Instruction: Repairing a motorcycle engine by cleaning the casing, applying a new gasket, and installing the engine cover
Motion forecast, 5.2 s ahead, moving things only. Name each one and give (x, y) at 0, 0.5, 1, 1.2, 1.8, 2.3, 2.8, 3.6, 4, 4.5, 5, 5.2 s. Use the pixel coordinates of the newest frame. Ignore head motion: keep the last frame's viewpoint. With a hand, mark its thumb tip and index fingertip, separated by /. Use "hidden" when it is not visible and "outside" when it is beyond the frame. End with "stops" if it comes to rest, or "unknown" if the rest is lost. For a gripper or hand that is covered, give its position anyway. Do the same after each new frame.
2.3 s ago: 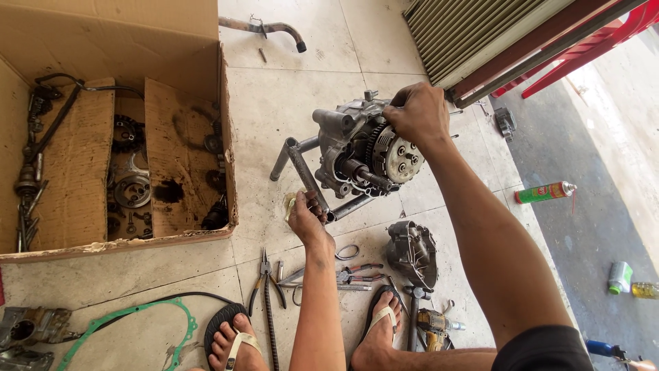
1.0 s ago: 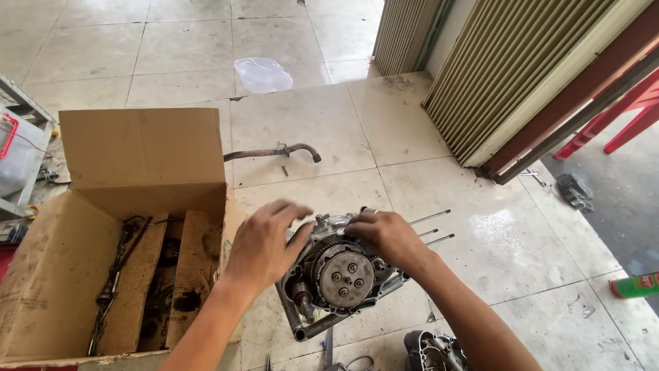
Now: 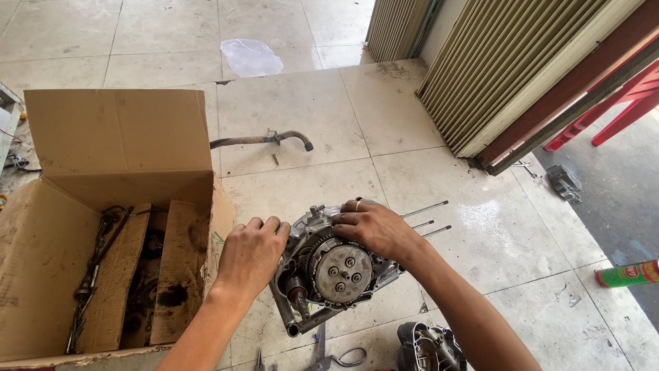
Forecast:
right hand: (335, 232)/(334, 230) (352, 231)/(349, 225) (355, 227)/(356, 221) (364, 229)/(367, 221) (366, 229)/(367, 222) (388, 227)/(387, 222) (376, 226)/(375, 220) (358, 227)/(356, 220) (344, 224)/(343, 222) (335, 223)/(337, 222) (400, 215)/(389, 202) (409, 216)/(404, 213)

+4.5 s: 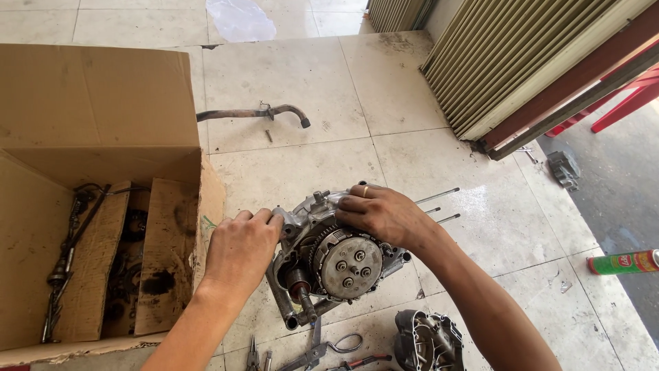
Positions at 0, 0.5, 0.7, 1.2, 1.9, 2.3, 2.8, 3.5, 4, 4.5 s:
left hand: (265, 230)/(271, 231) (259, 232)/(271, 220) (266, 230)/(267, 217) (270, 234)/(265, 213) (271, 233)/(265, 214) (271, 234)/(265, 213) (268, 233)/(263, 213) (264, 230)/(264, 209) (266, 229)/(259, 212) (266, 232)/(258, 211)
right hand: (342, 217)/(343, 216) (410, 209)/(399, 195) (419, 210)/(414, 206) (403, 219)/(398, 215) (405, 220)/(402, 215) (397, 221)/(396, 214) (394, 226)/(399, 224) (389, 217)/(386, 211) (386, 213)/(385, 205) (395, 232)/(397, 223)

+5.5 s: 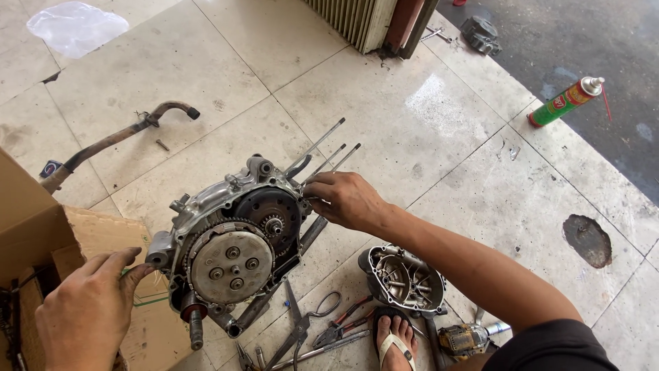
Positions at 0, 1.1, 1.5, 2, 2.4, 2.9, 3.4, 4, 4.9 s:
small metal scraper blade: (308, 198) (313, 208) (314, 207) (315, 218) (313, 218) (314, 209) (312, 217) (310, 218) (313, 208)
left hand: (134, 275)/(126, 256) (148, 265)/(129, 247) (146, 266)/(127, 247) (145, 264)/(127, 252) (143, 264)/(127, 249) stops
right hand: (310, 199)/(304, 194) (314, 210)/(316, 207) (313, 211)/(311, 204) (314, 219)/(314, 212) (311, 220)/(310, 212) (313, 212)/(314, 207) (309, 219)/(310, 215) (308, 219)/(308, 215) (309, 213)/(308, 208)

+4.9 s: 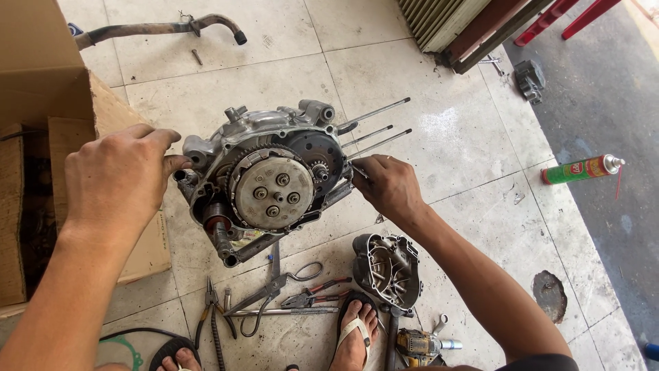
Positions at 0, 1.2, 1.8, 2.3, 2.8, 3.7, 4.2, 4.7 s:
small metal scraper blade: (358, 170) (358, 164) (357, 184) (355, 183) (354, 190) (343, 204) (371, 222) (361, 224)
left hand: (178, 161)/(164, 140) (179, 160)/(163, 139) (178, 159)/(165, 139) (181, 161)/(164, 140) (179, 160)/(161, 138) (188, 153)/(163, 145) (289, 166)/(275, 158) (363, 218)/(371, 220)
right hand: (352, 173)/(354, 168) (352, 166)/(354, 159) (356, 186)/(353, 177) (353, 185)/(351, 176) (351, 189)/(351, 180) (345, 207)/(342, 202) (374, 223)/(375, 217) (371, 240)/(372, 231)

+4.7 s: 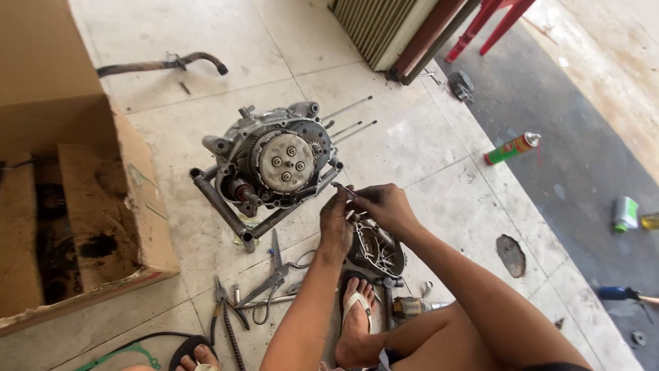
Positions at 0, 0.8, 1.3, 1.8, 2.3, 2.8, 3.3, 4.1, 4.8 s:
small metal scraper blade: (345, 190) (349, 188) (346, 185) (351, 186) (348, 188) (344, 177) (345, 163) (331, 174) (330, 176)
left hand: (346, 188)/(352, 191) (350, 187)/(352, 191) (345, 188)/(348, 190) (350, 188)/(347, 188) (349, 192)/(348, 191) (342, 192)/(340, 193) (356, 200)/(355, 204) stops
right hand: (355, 199)/(355, 195) (350, 193)/(348, 184) (349, 186)/(344, 182) (355, 190)/(350, 185) (354, 188)/(348, 186) (348, 182)/(347, 175) (338, 166)/(341, 162) (332, 173)/(335, 170) (331, 176)/(334, 175)

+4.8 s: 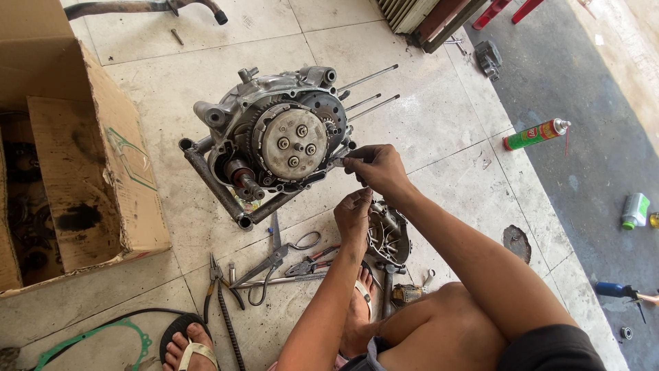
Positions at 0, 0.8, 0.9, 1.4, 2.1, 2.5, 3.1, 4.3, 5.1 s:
small metal scraper blade: (343, 162) (339, 165) (337, 172) (355, 174) (372, 223) (378, 216) (295, 260) stops
green engine gasket: (96, 347) (96, 347) (96, 347) (96, 347) (96, 347) (96, 347) (96, 347) outside (210, 231)
left hand: (369, 190)/(367, 195) (369, 193)/(367, 197) (370, 194)/(367, 197) (361, 209)/(363, 209) (311, 246)/(305, 242) (227, 293)/(223, 298) outside outside (57, 356)/(46, 329)
right hand: (345, 163)/(348, 160) (346, 168)/(346, 164) (346, 173)/(345, 169) (366, 180)/(366, 175) (376, 239)/(371, 228) (376, 239)/(372, 219) (300, 276)/(299, 264) (305, 318)/(300, 303) (351, 250)/(345, 193)

